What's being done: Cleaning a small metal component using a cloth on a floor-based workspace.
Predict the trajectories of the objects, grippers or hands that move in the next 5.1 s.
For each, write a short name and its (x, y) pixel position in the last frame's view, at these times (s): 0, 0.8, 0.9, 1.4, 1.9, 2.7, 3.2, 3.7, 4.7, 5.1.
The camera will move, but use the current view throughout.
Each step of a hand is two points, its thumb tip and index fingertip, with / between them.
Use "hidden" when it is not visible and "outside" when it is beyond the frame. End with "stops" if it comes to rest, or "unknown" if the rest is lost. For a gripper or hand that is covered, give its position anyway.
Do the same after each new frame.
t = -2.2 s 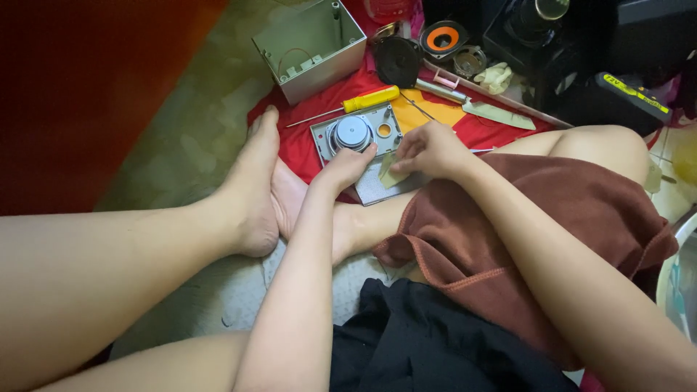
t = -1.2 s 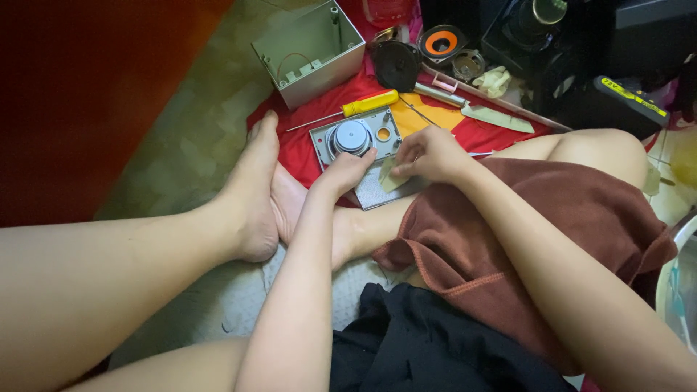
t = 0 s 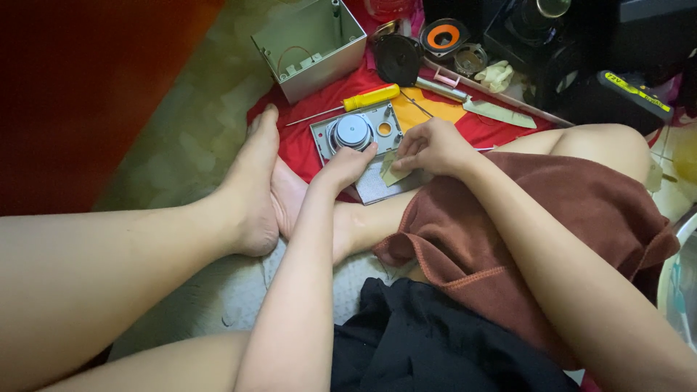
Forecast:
left hand: (379, 144)/(370, 163) (379, 144)/(370, 164) (379, 144)/(370, 163) (380, 145)/(370, 165) (379, 147)/(370, 166) (378, 145)/(370, 162) (379, 146)/(368, 167) (376, 139)/(370, 154) (386, 162)/(382, 159) (382, 170)/(376, 164)
right hand: (402, 170)/(401, 158) (402, 166)/(402, 155) (400, 176)/(397, 166) (401, 168)/(401, 158) (402, 166)/(400, 157) (398, 172)/(397, 165) (398, 180)/(395, 171) (398, 181)/(397, 165) stops

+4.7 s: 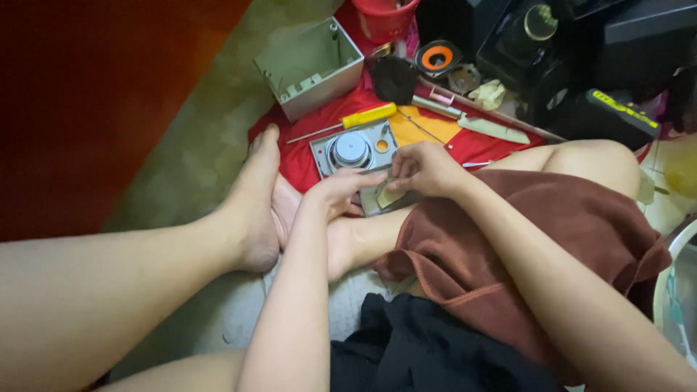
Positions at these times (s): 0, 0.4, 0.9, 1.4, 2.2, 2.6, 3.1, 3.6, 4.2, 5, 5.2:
left hand: (385, 177)/(380, 173) (381, 184)/(375, 178) (383, 201)/(374, 178) (384, 203)/(376, 180) (382, 206)/(376, 181) (385, 205)/(376, 180) (385, 203)/(375, 179) (385, 200)/(375, 180) stops

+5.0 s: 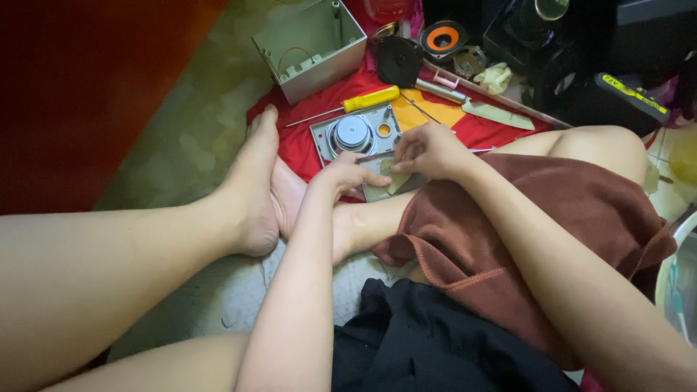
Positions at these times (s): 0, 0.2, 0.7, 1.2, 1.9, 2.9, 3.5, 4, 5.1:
rectangular silver mesh speaker cover: (382, 177) (382, 178) (383, 178) (384, 178) (382, 178) (383, 179) (383, 179) (390, 148) (354, 128)
small olive-green cloth scrap: (394, 175) (393, 177) (392, 178) (393, 176) (392, 177) (397, 170) (396, 173) (424, 111) (367, 146)
left hand: (388, 182)/(378, 166) (387, 183)/(378, 166) (387, 185)/(379, 166) (387, 184)/(378, 166) (386, 186)/(379, 167) (387, 185)/(378, 168) (388, 183)/(380, 168) (372, 125)/(372, 130) (345, 124)/(341, 143)
right hand: (400, 172)/(398, 162) (399, 176)/(398, 167) (399, 177)/(398, 167) (399, 176)/(398, 166) (398, 176)/(396, 166) (404, 165)/(404, 155) (401, 171)/(401, 161) (427, 102)/(432, 94) (376, 139)/(383, 138)

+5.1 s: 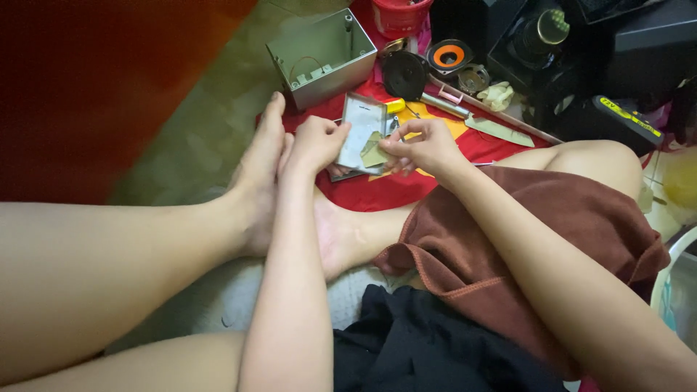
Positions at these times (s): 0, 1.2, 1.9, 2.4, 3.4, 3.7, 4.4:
small olive-green cloth scrap: (375, 151) (378, 151) (386, 158) (390, 152) (387, 155) (383, 162) (381, 163)
right hand: (384, 145)/(391, 144) (391, 147)/(400, 156) (394, 152)/(404, 162) (401, 148)/(409, 157) (398, 153)/(406, 162) (392, 160)/(404, 168) (392, 166)/(404, 173)

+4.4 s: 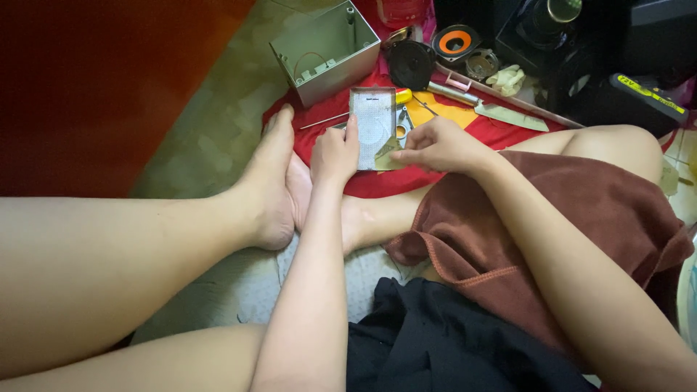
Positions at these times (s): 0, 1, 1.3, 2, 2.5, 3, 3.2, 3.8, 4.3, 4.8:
rectangular silver mesh speaker cover: (374, 128) (374, 128) (374, 128) (373, 128) (390, 134) (383, 135) (378, 132) (377, 131) (380, 132) (380, 126)
small olive-green cloth scrap: (388, 156) (396, 139) (387, 154) (390, 152) (407, 157) (402, 161) (398, 158) (397, 155) stops
left hand: (351, 117)/(355, 148) (352, 116)/(355, 149) (352, 118)/(356, 149) (355, 119)/(356, 147) (374, 120)/(368, 144) (369, 118)/(362, 150) (362, 119)/(357, 146) stops
right hand: (399, 158)/(411, 166) (405, 136)/(416, 153) (395, 148)/(408, 164) (402, 141)/(413, 160) (417, 151)/(426, 175) (407, 158)/(413, 183) (405, 153)/(411, 180) (405, 150)/(412, 175) (411, 151)/(416, 175) (407, 146)/(413, 171)

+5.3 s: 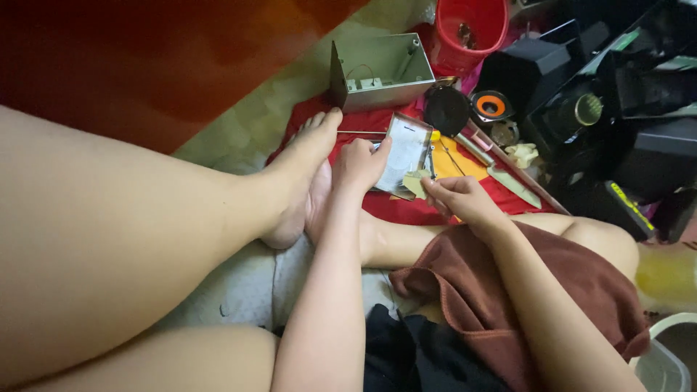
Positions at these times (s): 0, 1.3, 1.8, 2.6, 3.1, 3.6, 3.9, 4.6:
right hand: (426, 179)/(429, 204) (416, 180)/(426, 198) (416, 181)/(424, 200) (427, 175)/(430, 195) (437, 176)/(440, 196) (435, 181)/(437, 202) (427, 185)/(430, 205) (434, 180)/(436, 200)

